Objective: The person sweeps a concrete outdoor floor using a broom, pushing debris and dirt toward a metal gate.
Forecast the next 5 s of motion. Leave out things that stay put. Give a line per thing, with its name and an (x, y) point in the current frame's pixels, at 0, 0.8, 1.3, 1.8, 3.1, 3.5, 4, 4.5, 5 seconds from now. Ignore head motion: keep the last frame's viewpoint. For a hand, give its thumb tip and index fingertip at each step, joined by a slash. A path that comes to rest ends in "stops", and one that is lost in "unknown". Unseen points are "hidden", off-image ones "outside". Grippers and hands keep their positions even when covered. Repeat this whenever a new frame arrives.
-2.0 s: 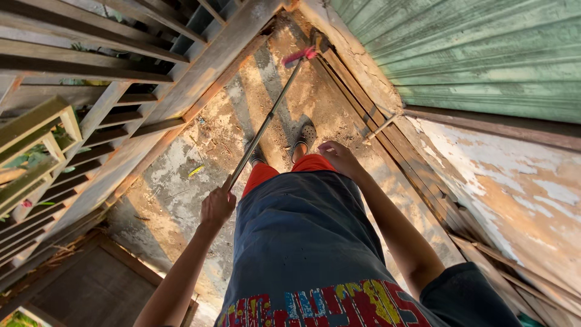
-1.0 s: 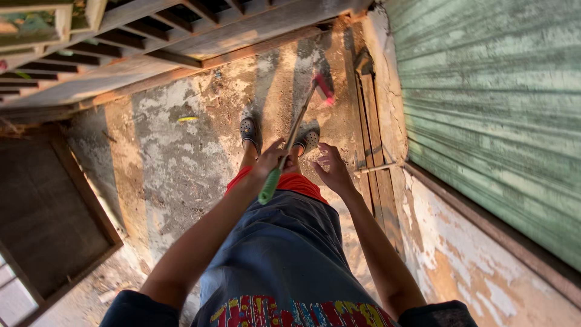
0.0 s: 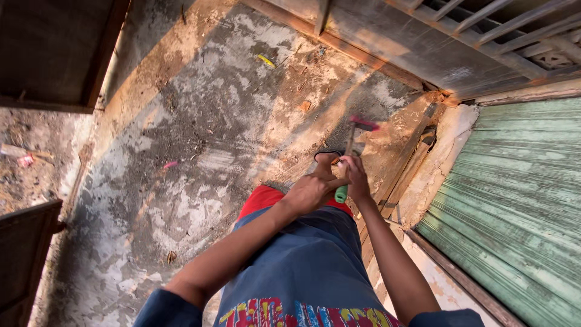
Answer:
pink broom with green grip: (349, 152) (198, 211) (225, 185) (190, 161) (292, 171) (329, 180) (371, 118) (412, 46) (412, 36)
left hand: (327, 193)/(347, 180) (212, 257)/(203, 242) (241, 193)/(224, 189) (202, 156)/(198, 156) (315, 206)/(311, 203) (365, 214)/(351, 208) (420, 146)/(414, 136) (505, 58)/(494, 49) (486, 69)/(485, 60)
right hand: (341, 165)/(342, 158) (228, 220)/(224, 213) (277, 165)/(267, 156) (293, 122)/(295, 121) (347, 127)/(344, 126) (406, 116)/(404, 115) (416, 104)/(413, 104) (403, 70)/(389, 45) (418, 55)/(400, 50)

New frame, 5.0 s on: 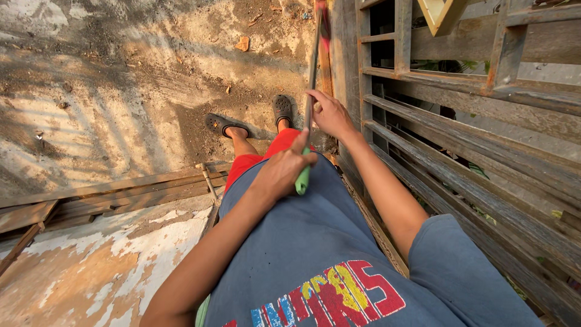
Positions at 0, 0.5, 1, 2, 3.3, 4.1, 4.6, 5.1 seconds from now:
pink broom with green grip: (311, 91) (296, 102) (286, 99) (273, 102) (257, 107) (315, 154) (283, 171) (232, 152)
left hand: (307, 172)/(313, 166) (294, 186)/(297, 183) (291, 164)/(295, 159) (275, 162)/(276, 156) (228, 106)/(232, 111) (310, 218)/(304, 200) (257, 229)/(249, 218) (209, 192)/(204, 189)
right hand: (311, 109)/(306, 90) (295, 117)/(292, 106) (292, 119)/(281, 95) (274, 149)/(270, 106) (238, 187)/(249, 169) (289, 157)/(297, 145) (254, 172)/(262, 161) (239, 186)/(253, 181)

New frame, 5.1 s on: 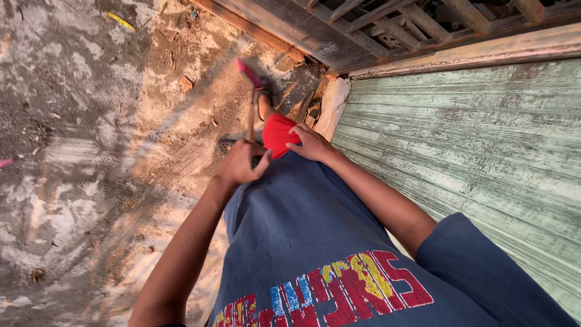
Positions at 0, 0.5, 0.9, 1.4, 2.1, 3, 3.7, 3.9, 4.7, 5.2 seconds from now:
pink broom with green grip: (251, 114) (186, 165) (161, 199) (151, 101) (37, 53) outside outside outside outside (33, 104)
left hand: (270, 154)/(267, 160) (233, 203)/(233, 206) (227, 202)/(232, 206) (170, 5)/(183, 26) outside/(1, 29) outside outside outside outside outside
right hand: (288, 146)/(292, 133) (257, 144)/(253, 133) (240, 133)/(234, 122) (225, 66)/(205, 53) (101, 63)/(110, 66) outside outside outside outside (57, 47)/(82, 65)

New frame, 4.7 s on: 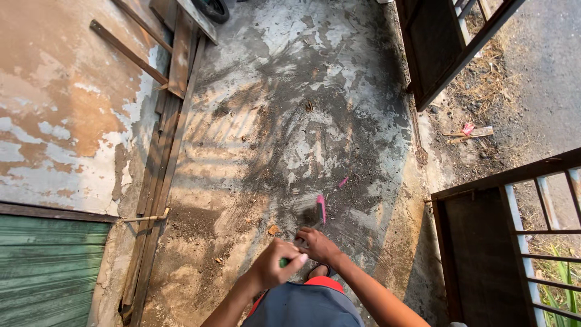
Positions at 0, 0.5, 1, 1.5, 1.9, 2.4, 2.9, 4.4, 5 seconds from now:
pink broom with green grip: (304, 238) (152, 318) outside (217, 233) (162, 286) (198, 231) (156, 239) (71, 281) (148, 257)
left hand: (303, 260)/(288, 270) outside outside (198, 293)/(195, 311) (186, 281)/(179, 304) (173, 252)/(176, 267) (166, 243)/(165, 258) (92, 283)/(90, 299) (89, 298)/(96, 310)
right hand: (299, 247)/(300, 238) outside outside (243, 270)/(242, 267) (196, 321)/(203, 313) (217, 262)/(217, 259) (174, 270)/(182, 263) (87, 299)/(98, 292) (166, 279)/(168, 276)

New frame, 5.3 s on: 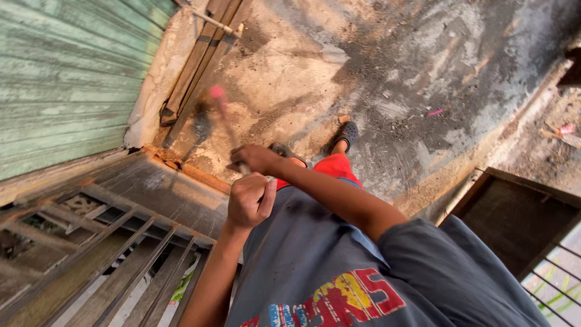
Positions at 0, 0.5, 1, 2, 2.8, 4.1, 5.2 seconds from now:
pink broom with green grip: (232, 141) (319, 144) (298, 145) (344, 79) (291, 22) outside outside
left hand: (273, 180)/(265, 196) (318, 186)/(309, 194) (288, 195)/(280, 205) (389, 63)/(381, 78) (340, 7)/(332, 28) outside outside
right hand: (230, 169)/(239, 167) (310, 165)/(311, 161) (280, 168)/(284, 162) (337, 102)/(331, 95) (307, 13)/(295, 30) (335, 4)/(337, 3) outside

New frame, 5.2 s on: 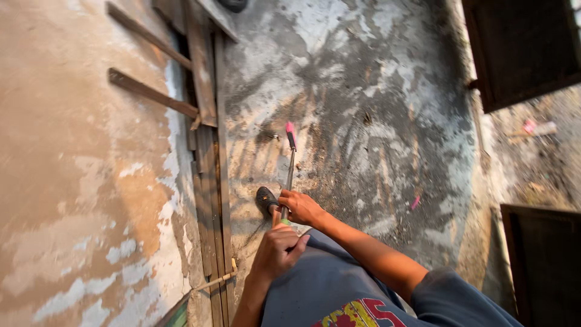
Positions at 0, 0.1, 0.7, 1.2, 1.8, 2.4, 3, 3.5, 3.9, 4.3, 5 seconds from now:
pink broom with green grip: (290, 177) (288, 172) (272, 108) (304, 34) outside outside outside outside outside outside outside
left hand: (307, 238)/(293, 250) (298, 228)/(283, 239) (281, 151)/(259, 155) (318, 52)/(305, 64) outside outside outside outside outside outside outside
right hand: (284, 212)/(284, 206) (277, 206)/(279, 199) (258, 139)/(265, 138) (291, 74)/(286, 69) outside outside outside outside outside outside outside

